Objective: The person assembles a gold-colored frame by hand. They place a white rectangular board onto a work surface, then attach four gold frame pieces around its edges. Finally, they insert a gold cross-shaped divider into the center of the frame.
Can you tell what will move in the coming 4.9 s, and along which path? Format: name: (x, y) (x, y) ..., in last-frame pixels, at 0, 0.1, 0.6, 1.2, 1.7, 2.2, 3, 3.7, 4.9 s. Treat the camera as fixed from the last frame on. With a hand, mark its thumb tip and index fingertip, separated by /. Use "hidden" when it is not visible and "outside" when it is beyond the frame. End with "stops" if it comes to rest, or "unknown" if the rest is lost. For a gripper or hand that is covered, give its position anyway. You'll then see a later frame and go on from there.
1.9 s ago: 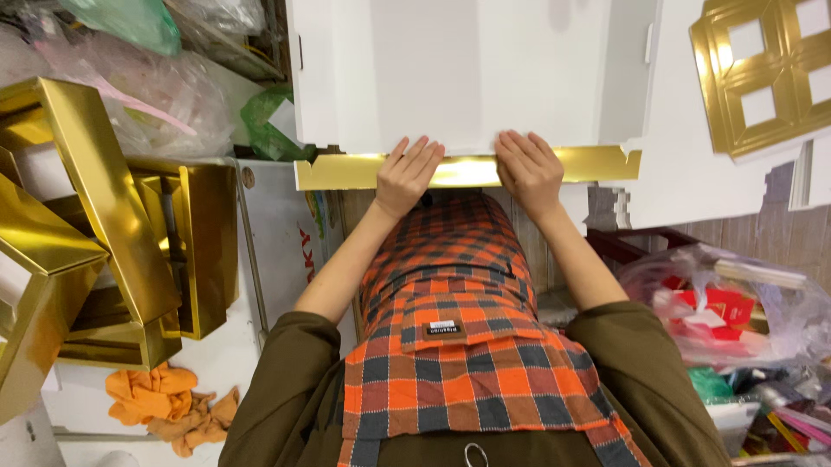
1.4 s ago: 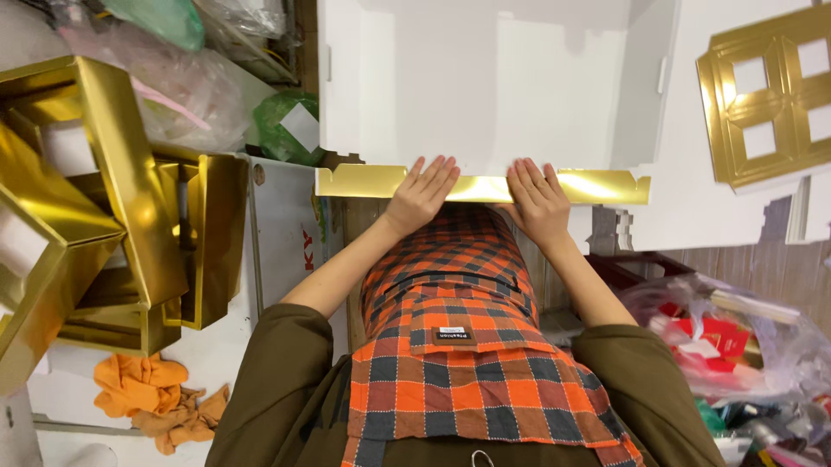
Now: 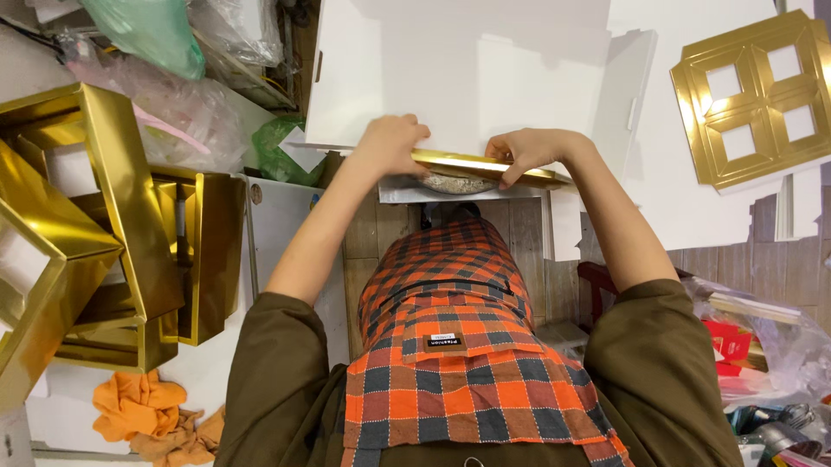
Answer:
gold and white cardboard box: (461, 71) (464, 66) (485, 76) (491, 72) (484, 77) (474, 72) (478, 66) (461, 57) (468, 79)
left hand: (425, 179)/(423, 139) (421, 173)/(414, 137) (429, 156)/(421, 112) (423, 156)/(414, 104) (439, 145)/(428, 96) (376, 159)/(358, 146) (465, 167)/(468, 124) (435, 163)/(434, 119) (465, 198)/(462, 161)
right hand: (505, 190)/(494, 164) (495, 191)/(493, 154) (494, 158)/(499, 146) (581, 166)/(602, 136) (469, 138)/(486, 92) (470, 143)/(480, 100) (470, 144)/(485, 89) (482, 135)/(499, 82) (498, 169)/(508, 145)

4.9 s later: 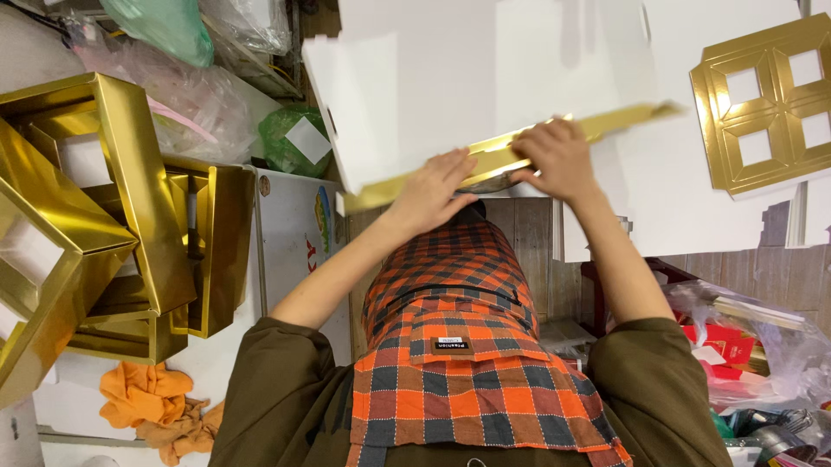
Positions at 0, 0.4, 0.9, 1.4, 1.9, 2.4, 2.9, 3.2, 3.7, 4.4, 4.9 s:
gold and white cardboard box: (480, 75) (452, 104) (454, 94) (462, 96) (449, 103) (458, 100) (450, 91) (456, 79) (459, 87) stops
left hand: (473, 198)/(471, 160) (317, 57)/(311, 25) (373, 99)/(359, 82) (392, 107)/(392, 50) (408, 102)/(384, 57) (383, 101)/(362, 60) (332, 204)/(358, 188) (345, 162)/(340, 158) (419, 154)/(432, 120) (433, 162)/(451, 144) (443, 162)/(446, 149)
right hand: (508, 169)/(520, 145) (552, 106)/(615, 74) (544, 89)/(557, 42) (542, 93)/(560, 43) (480, 93)/(514, 53) (544, 100)/(576, 51) (561, 222)/(529, 193) (575, 183)/(561, 170) (511, 143)/(525, 141) (493, 150)/(507, 148) (492, 159)/(496, 152)

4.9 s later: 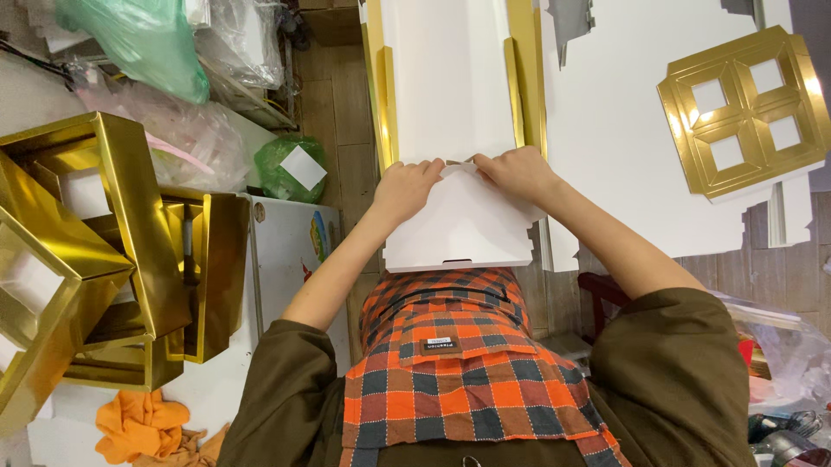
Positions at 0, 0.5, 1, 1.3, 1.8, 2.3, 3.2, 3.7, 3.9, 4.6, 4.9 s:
gold and white cardboard box: (452, 104) (453, 112) (454, 117) (457, 115) (459, 102) (449, 98) (406, 104) (392, 123) (386, 125) (432, 172) (452, 172)
left hand: (436, 177)/(438, 164) (428, 189)/(450, 179) (401, 221)/(392, 224) (397, 203)/(405, 198) (382, 186)/(384, 178) (382, 197)/(366, 173) (476, 170)/(482, 153) (485, 131)/(476, 113) (468, 104)/(478, 51) (389, 52)/(396, 39) (378, 72)/(383, 51)
right hand: (482, 172)/(485, 165) (467, 180)/(467, 175) (472, 177)/(474, 174) (474, 190)/(471, 182) (567, 208)/(575, 185) (524, 191)/(541, 162) (524, 139)/(562, 103) (489, 133)/(534, 91) (492, 130)/(521, 75) (453, 67)/(423, 24) (507, 77)/(500, 38)

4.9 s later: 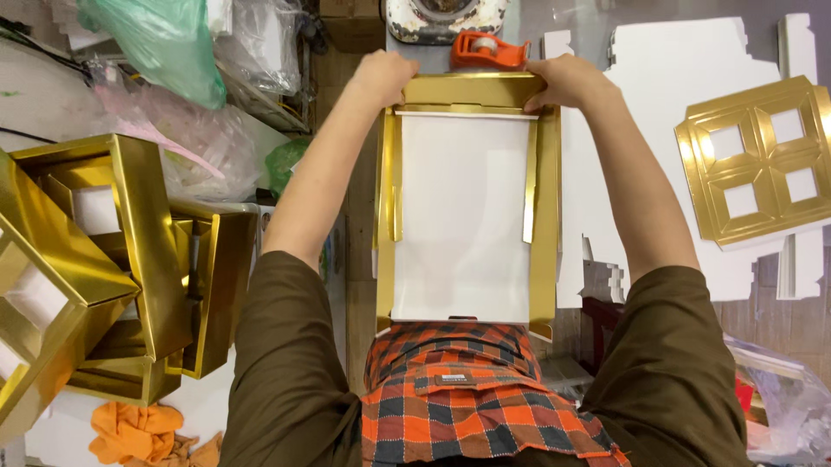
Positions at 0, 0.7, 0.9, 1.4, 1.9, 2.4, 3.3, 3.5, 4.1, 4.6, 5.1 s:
gold and white cardboard box: (465, 201) (457, 198) (458, 198) (457, 196) (457, 196) (453, 188) (462, 162) (465, 161) (462, 163) (461, 164) (448, 170)
left hand: (398, 96)/(405, 76) (385, 87)/(389, 80) (392, 86)/(393, 84) (402, 77)/(405, 69) (403, 78)/(407, 69) (365, 268)/(398, 239) (407, 200)/(408, 185) (430, 196)/(444, 167) (430, 217)/(462, 196) (352, 247)/(353, 241) (385, 249)/(377, 251)
right hand: (528, 112)/(525, 73) (540, 86)/(538, 84) (543, 87)/(541, 84) (537, 90)/(532, 81) (537, 83)/(531, 76) (538, 283)/(505, 247) (484, 215)/(489, 204) (471, 209)/(481, 199) (475, 213)/(484, 209) (463, 218)/(475, 214) (462, 219)/(472, 215)

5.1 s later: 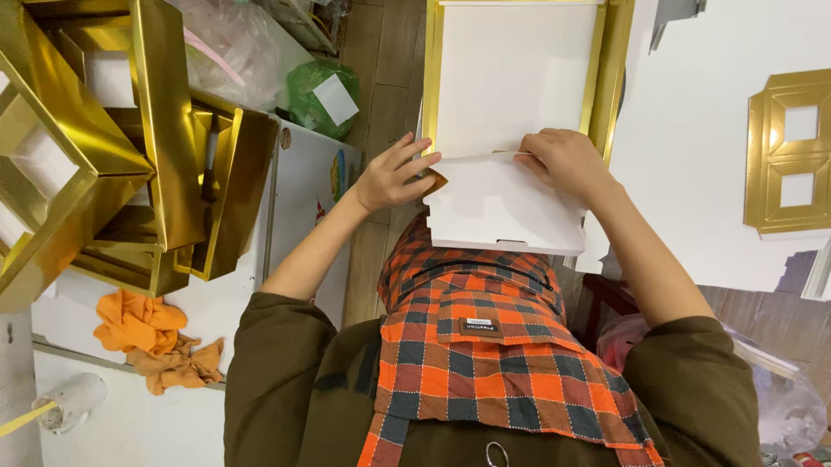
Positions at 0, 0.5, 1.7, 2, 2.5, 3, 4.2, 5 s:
gold and white cardboard box: (517, 97) (526, 79) (513, 94) (494, 101) (484, 103) (486, 97) (512, 137) (515, 135)
left hand: (431, 177)/(424, 177) (418, 143)/(411, 131) (548, 200)/(598, 147) (596, 109)/(604, 66) (548, 77)/(546, 45) (542, 48)/(541, 1) (456, 32)/(463, 24) (449, 44)/(479, 16)
right hand: (518, 157)/(529, 155) (642, 177)/(675, 151) (628, 104)/(631, 79) (611, 95)/(607, 72) (553, 103)/(593, 57) (549, 108)/(572, 50) (624, 80)/(619, 72) (610, 62)/(611, 54)

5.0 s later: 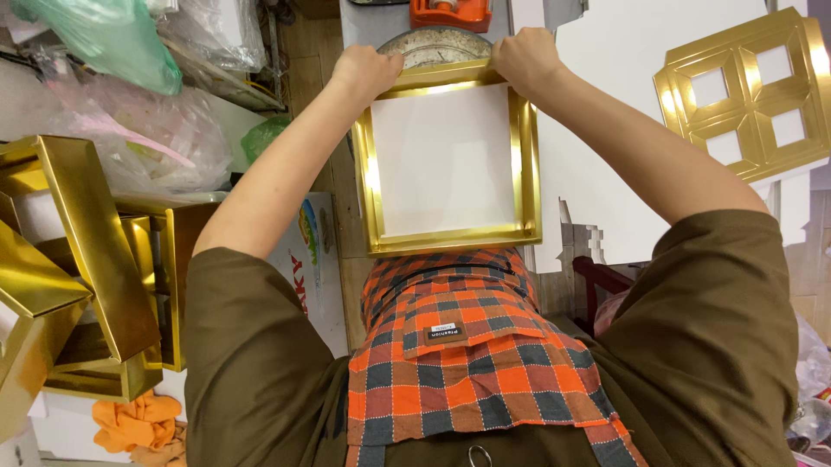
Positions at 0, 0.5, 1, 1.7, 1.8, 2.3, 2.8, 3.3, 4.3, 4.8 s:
gold and white cardboard box: (445, 158) (458, 128) (475, 93) (461, 104) (461, 114) (433, 127) stops
gold four-window divider insert: (748, 106) (748, 106) (742, 126) (797, 34) (748, 15) (445, 141) (422, 221) (418, 202) (435, 198) (375, 201)
left hand: (364, 90)/(384, 58) (382, 64)/(363, 20) (447, 184)/(438, 153) (448, 182)/(441, 160) (451, 191)/(449, 160) (356, 159)/(363, 146) (413, 174)/(404, 115) (446, 175)/(426, 142) (407, 121)/(406, 82) (403, 89)/(378, 12)
right hand: (518, 71)/(516, 64) (519, 33)/outside (649, 157)/(673, 143) (811, 87)/(819, 70) (733, 103)/(721, 86) (516, 159)/(577, 88) (464, 134)/(471, 98) (458, 161)/(479, 144) (496, 116)/(502, 104) (478, 134)/(496, 43)

